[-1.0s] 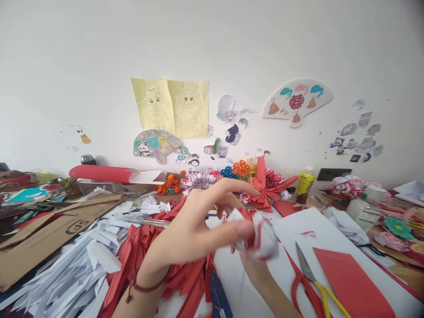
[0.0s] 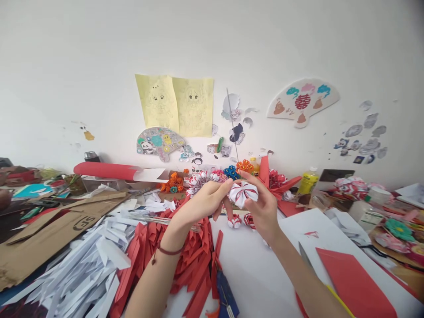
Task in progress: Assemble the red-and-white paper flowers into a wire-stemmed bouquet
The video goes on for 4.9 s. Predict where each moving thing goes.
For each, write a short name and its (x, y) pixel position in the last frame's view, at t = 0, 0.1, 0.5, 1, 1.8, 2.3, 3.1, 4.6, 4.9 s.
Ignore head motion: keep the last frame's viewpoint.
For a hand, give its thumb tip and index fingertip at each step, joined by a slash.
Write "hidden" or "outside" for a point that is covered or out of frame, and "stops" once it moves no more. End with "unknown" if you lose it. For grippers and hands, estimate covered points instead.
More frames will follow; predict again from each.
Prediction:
single red-and-white paper flower on a wire stem: (242, 193) (247, 202) (272, 258) (266, 259) (257, 211) (279, 269) (254, 180) (229, 186) (234, 170)
left hand: (236, 180)/(233, 213) (238, 188)/(230, 226) (248, 233)/(224, 277) (248, 234)/(228, 266) (230, 198)/(227, 202) (246, 266)/(255, 254) (260, 205)/(251, 171) (226, 181)/(219, 167) (237, 196)/(229, 201)
right hand: (244, 198)/(242, 176) (249, 209)/(240, 182) (282, 313)/(251, 221) (259, 289)/(246, 229) (266, 192)/(246, 201) (272, 249)/(250, 254) (263, 179)/(256, 170) (252, 197)/(248, 197) (253, 194)/(248, 195)

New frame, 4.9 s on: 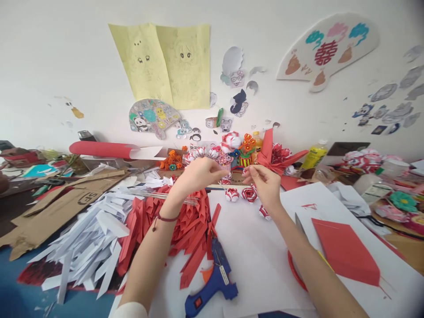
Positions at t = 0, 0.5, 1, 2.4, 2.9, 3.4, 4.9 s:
single red-and-white paper flower on a wire stem: (231, 142) (217, 120) (150, 96) (129, 115) (88, 130) hidden (67, 80)
bunch of red-and-white paper flowers on wire stems: (207, 156) (207, 156) (209, 160) hidden hidden (206, 141) (187, 100)
left hand: (233, 170)/(225, 176) (224, 150)/(226, 153) (168, 134)/(173, 140) (174, 128)/(175, 131) (149, 124)/(152, 123) (124, 117)/(134, 122) (157, 123)/(165, 128)
right hand: (251, 167)/(246, 170) (229, 158)/(221, 160) (207, 174)/(210, 175) unknown

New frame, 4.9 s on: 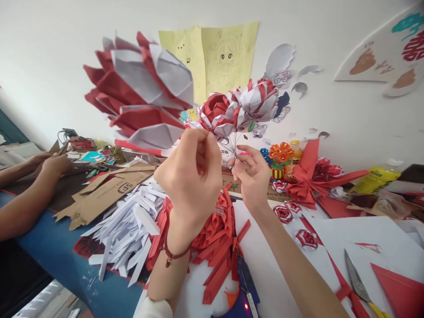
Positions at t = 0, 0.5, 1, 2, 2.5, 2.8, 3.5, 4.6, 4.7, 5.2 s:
single red-and-white paper flower on a wire stem: (142, 93) (148, 91) (144, 93) (160, 100) (149, 103) (147, 101) (144, 103) (142, 98) (136, 100) (142, 60)
bunch of red-and-white paper flowers on wire stems: (237, 108) (240, 108) (241, 108) (240, 116) (242, 112) (241, 113) (235, 110) (234, 107) (229, 107) (226, 106)
left hand: (215, 137)/(222, 143) (218, 139)/(225, 144) (217, 140)/(225, 143) (214, 134)/(216, 144) (209, 136)/(211, 134) (209, 135)/(211, 132) (217, 132)/(215, 137) (242, 140)/(240, 145) (239, 139)/(237, 144) (238, 139)/(237, 147)

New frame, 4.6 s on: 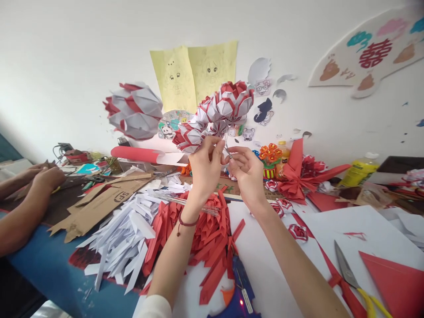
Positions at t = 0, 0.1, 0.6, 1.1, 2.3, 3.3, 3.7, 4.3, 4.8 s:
single red-and-white paper flower on a wire stem: (134, 111) (128, 113) (133, 82) (159, 58) (108, 124) (105, 139) (99, 142) (93, 142) (39, 133)
bunch of red-and-white paper flowers on wire stems: (215, 115) (211, 115) (208, 114) (210, 116) (210, 107) (214, 106) (213, 107) (217, 99) (208, 98)
left hand: (224, 142)/(223, 147) (221, 142)/(221, 146) (220, 142)/(221, 149) (220, 142)/(221, 148) (215, 138)/(214, 142) (217, 136)/(214, 145) (218, 139)/(215, 147) (213, 138)/(214, 151) (211, 141)/(213, 154)
right hand: (227, 159)/(230, 152) (225, 159)/(227, 151) (225, 160)/(224, 152) (225, 160)/(223, 152) (221, 159)/(217, 153) (224, 156)/(221, 162) (223, 157)/(221, 163) stops

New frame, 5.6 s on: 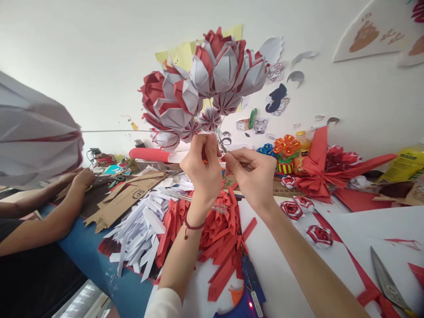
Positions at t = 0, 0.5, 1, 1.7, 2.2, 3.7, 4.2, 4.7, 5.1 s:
single red-and-white paper flower on a wire stem: (36, 133) (54, 105) (63, 91) (80, 69) (113, 63) (97, 161) (112, 176) (83, 148) (97, 149)
bunch of red-and-white paper flowers on wire stems: (204, 87) (208, 94) (210, 98) (212, 101) (213, 102) (209, 104) (202, 100) (207, 103) (208, 108)
left hand: (212, 135)/(217, 150) (217, 138)/(219, 153) (220, 138)/(221, 153) (223, 140)/(223, 154) (224, 141)/(224, 154) (226, 141)/(225, 153) (219, 135)/(219, 148) (222, 139)/(221, 152) (227, 142)/(224, 156)
right hand: (225, 155)/(223, 163) (227, 156)/(225, 164) (229, 156)/(227, 164) (230, 157)/(228, 163) (231, 156)/(229, 162) (231, 156)/(231, 166) (229, 155)/(227, 158) (231, 160)/(233, 171) (236, 162)/(236, 172)

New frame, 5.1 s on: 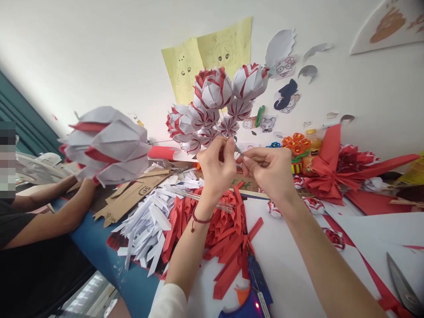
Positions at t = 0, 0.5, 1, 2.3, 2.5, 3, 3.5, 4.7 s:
single red-and-white paper flower on a wire stem: (106, 146) (112, 157) (146, 121) (170, 57) (170, 62) (183, 53) (179, 55) (146, 130)
bunch of red-and-white paper flowers on wire stems: (216, 104) (213, 105) (248, 113) (247, 112) (248, 113) (253, 114) (262, 113) (243, 94)
left hand: (236, 140)/(231, 154) (234, 138)/(231, 152) (250, 148)/(243, 161) (250, 141)/(239, 161) (249, 141)/(239, 162) (253, 144)/(243, 164) (259, 148)/(250, 168) (239, 137)/(236, 140)
right hand: (244, 160)/(244, 171) (237, 156)/(237, 161) (245, 141)/(238, 156) (246, 142)/(249, 163) (246, 144)/(252, 166) (249, 143)/(255, 167) (254, 139)/(261, 166) (242, 150)/(233, 151)

